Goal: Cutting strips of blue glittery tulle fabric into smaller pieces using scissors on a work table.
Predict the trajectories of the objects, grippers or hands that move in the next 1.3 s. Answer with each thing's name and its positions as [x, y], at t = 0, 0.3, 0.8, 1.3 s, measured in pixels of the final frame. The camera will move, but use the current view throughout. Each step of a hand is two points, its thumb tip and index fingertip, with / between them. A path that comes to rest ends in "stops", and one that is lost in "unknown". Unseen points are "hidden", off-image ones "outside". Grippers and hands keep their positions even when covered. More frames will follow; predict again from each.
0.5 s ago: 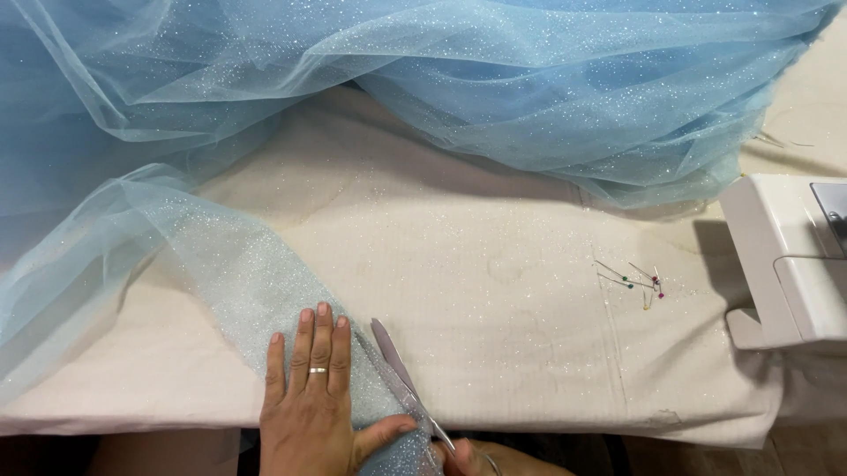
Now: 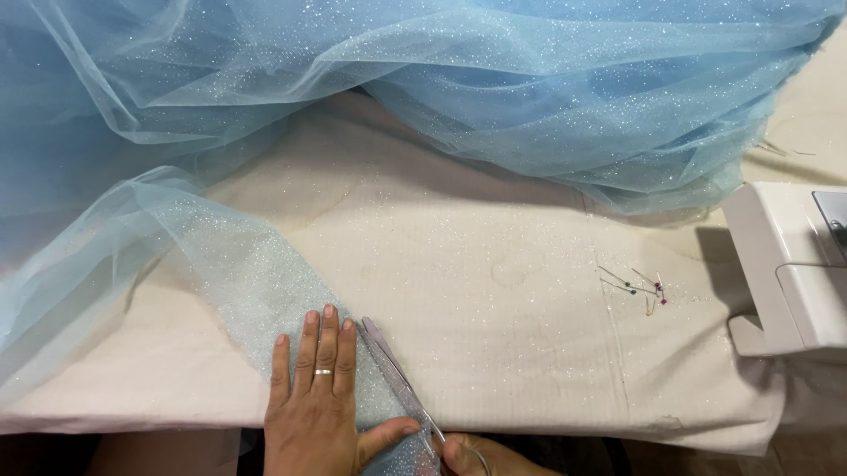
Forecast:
strip of blue glittery tulle: [238, 267] [238, 273] [243, 272] [254, 274]
left hand: [423, 427]/[348, 319] [426, 444]/[351, 330] [414, 433]/[346, 332] [304, 436]/[338, 373]

